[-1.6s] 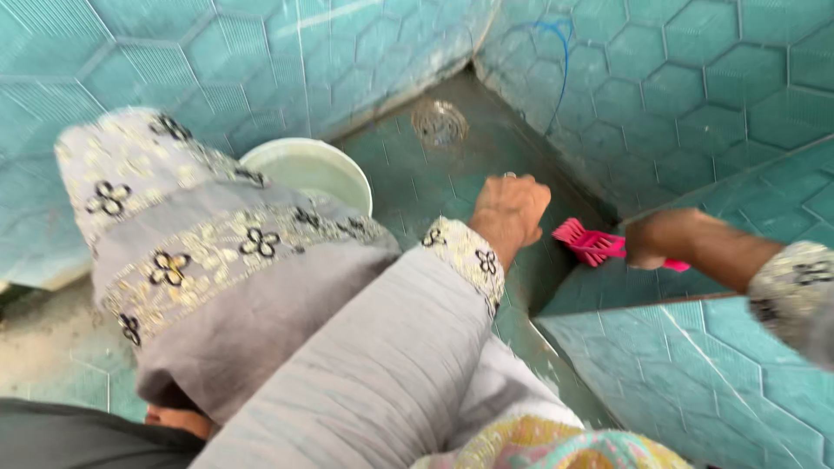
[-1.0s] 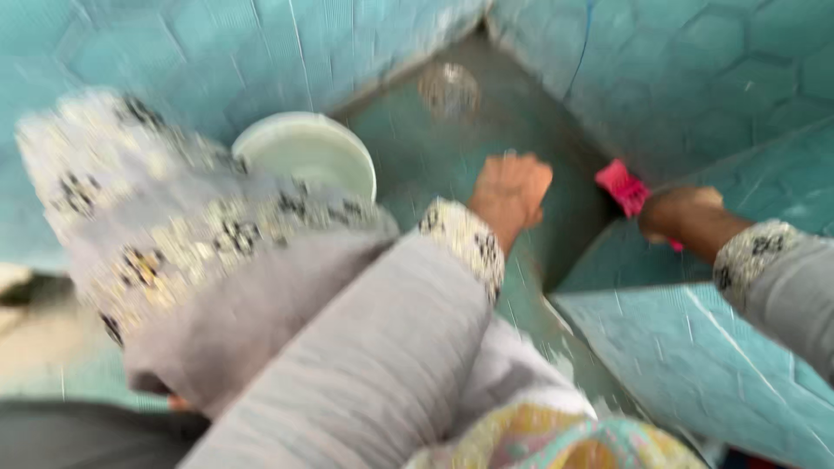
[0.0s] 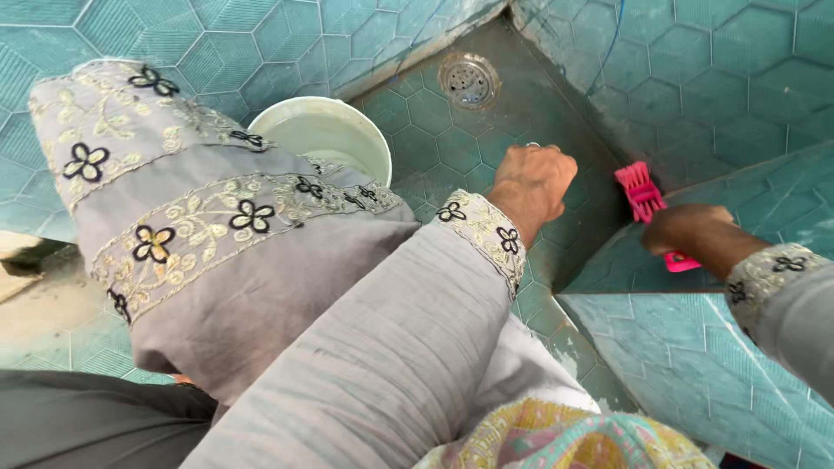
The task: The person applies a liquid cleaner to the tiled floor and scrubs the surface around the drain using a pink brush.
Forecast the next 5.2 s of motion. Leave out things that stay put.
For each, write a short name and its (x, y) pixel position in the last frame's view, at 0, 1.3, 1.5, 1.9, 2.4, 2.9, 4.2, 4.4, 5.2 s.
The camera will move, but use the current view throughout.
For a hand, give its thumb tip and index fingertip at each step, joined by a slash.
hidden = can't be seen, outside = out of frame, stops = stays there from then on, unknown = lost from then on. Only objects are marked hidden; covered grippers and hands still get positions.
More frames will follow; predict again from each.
pink scrub brush: (653, 215) (576, 202) (473, 170) (593, 197) (600, 247) (602, 240) (560, 67) (527, 75) (515, 71)
left hand: (551, 204)/(553, 183) (557, 202)/(558, 178) (553, 204)/(555, 178) (556, 205)/(558, 177) (556, 211)/(557, 183) (556, 212)/(557, 184) (561, 194)/(569, 179) (557, 192)/(565, 174) (538, 206)/(542, 184)
right hand: (660, 243)/(667, 246) (564, 246)/(576, 241) (530, 259)/(540, 231) (572, 240)/(588, 237) (572, 311)/(599, 295) (574, 293)/(593, 286) (548, 116)/(565, 117) (539, 124)/(554, 116) (517, 121)/(530, 111)

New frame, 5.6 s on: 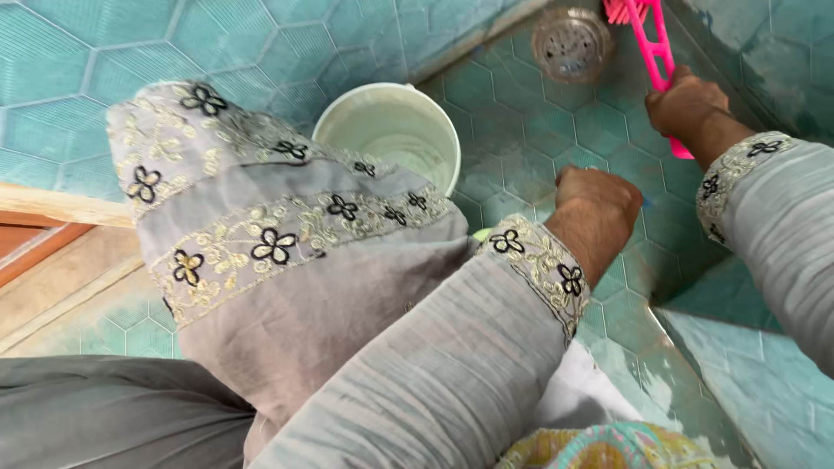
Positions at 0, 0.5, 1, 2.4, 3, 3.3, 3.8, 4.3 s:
pink scrub brush: (655, 52) (704, 111) (692, 94) (672, 152) (668, 180) (569, 156) (585, 196) (536, 159)
left hand: (605, 243)/(615, 211) (605, 232)/(612, 209) (605, 231)/(613, 209) (613, 214)/(619, 203) (617, 220)/(620, 209) (613, 220)/(611, 212) (585, 234)/(585, 215) (579, 243)/(575, 221)
right hand: (656, 96)/(681, 89) (700, 175)/(729, 161) (699, 157)/(725, 143) (674, 221)/(706, 192) (648, 242)/(679, 221) (614, 274)/(640, 242) (625, 300)/(647, 264) (600, 277)/(616, 240)

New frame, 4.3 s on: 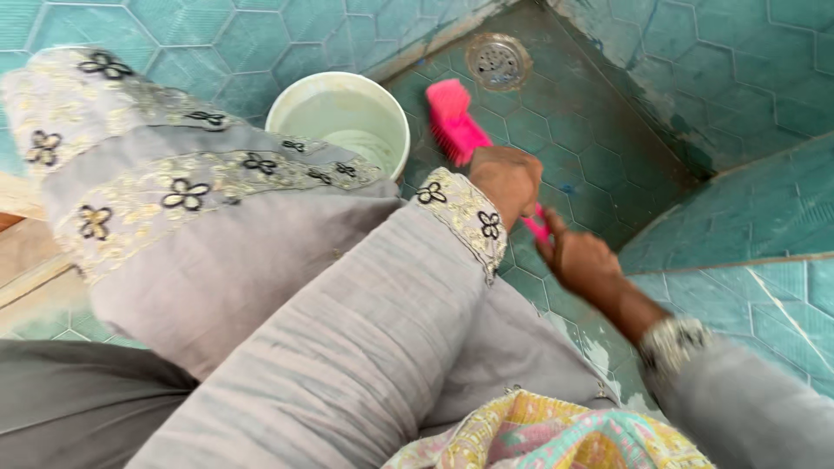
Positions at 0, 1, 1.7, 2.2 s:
left hand: (518, 215)/(514, 197) (519, 217)/(521, 195) (528, 210)/(527, 194) (521, 206)/(524, 175)
right hand: (541, 247)/(553, 215) (512, 221)/(525, 219) (549, 209)/(570, 196) (501, 196)/(516, 175)

